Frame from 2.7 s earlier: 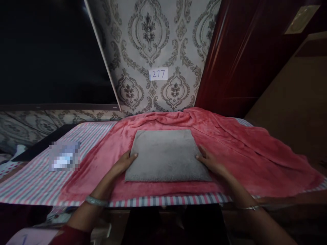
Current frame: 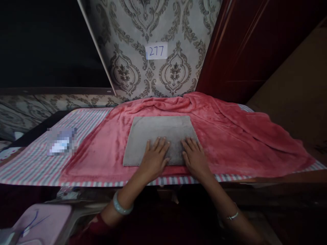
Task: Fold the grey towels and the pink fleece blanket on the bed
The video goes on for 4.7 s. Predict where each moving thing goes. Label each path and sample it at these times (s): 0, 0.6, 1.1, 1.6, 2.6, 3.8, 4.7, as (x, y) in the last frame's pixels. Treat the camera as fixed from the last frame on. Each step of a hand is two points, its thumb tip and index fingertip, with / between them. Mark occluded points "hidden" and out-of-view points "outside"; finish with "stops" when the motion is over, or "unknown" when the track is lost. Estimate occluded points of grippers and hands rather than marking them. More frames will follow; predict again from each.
left hand: (165, 156)/(168, 143) (145, 154)/(143, 143) (185, 149)/(183, 137) (153, 149)/(146, 138) (151, 128)/(147, 121) (138, 152)/(134, 142) (133, 131)/(127, 128)
right hand: (184, 151)/(180, 141) (186, 154)/(183, 142) (190, 147)/(185, 137) (192, 149)/(184, 138) (179, 136)/(179, 128) (176, 146)/(175, 136) (190, 132)/(188, 129)

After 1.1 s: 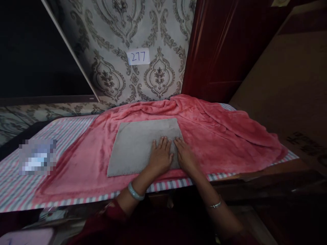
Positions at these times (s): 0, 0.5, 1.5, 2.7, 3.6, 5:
left hand: (173, 153)/(171, 141) (141, 156)/(133, 145) (138, 134)/(135, 128) (125, 161)/(121, 150) (119, 140)/(114, 136) (131, 149)/(131, 146)
right hand: (179, 151)/(173, 140) (180, 152)/(173, 141) (168, 140)/(167, 132) (164, 151)/(163, 141) (177, 135)/(176, 132) (177, 159)/(173, 169)

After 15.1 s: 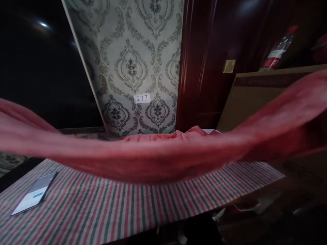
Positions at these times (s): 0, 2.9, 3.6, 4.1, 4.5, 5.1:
pink fleece blanket: hidden (159, 176) (140, 166) (138, 164) (137, 166) (140, 163)

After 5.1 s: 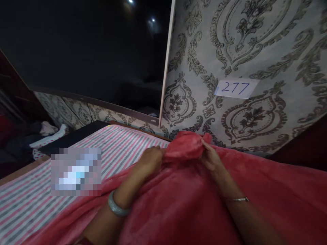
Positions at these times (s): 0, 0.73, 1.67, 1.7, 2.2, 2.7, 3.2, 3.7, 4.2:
pink fleece blanket: (197, 197) (176, 186) (176, 187) (176, 187) (184, 186) (188, 186) (190, 187) (182, 181) (169, 181)
left hand: (162, 158)/(163, 156) (142, 149)/(141, 148) (124, 147)/(128, 145) (122, 146)/(126, 143) (149, 141)/(153, 139) (155, 131)/(155, 131) (156, 166)/(159, 159) (131, 141)/(130, 142) (129, 147)/(129, 148)
right hand: (197, 140)/(191, 140) (151, 137)/(148, 137) (165, 143)/(164, 146) (165, 142)/(164, 146) (178, 145)/(174, 144) (188, 124)/(188, 123) (182, 136)/(182, 136) (180, 120)/(173, 122) (155, 134)/(153, 132)

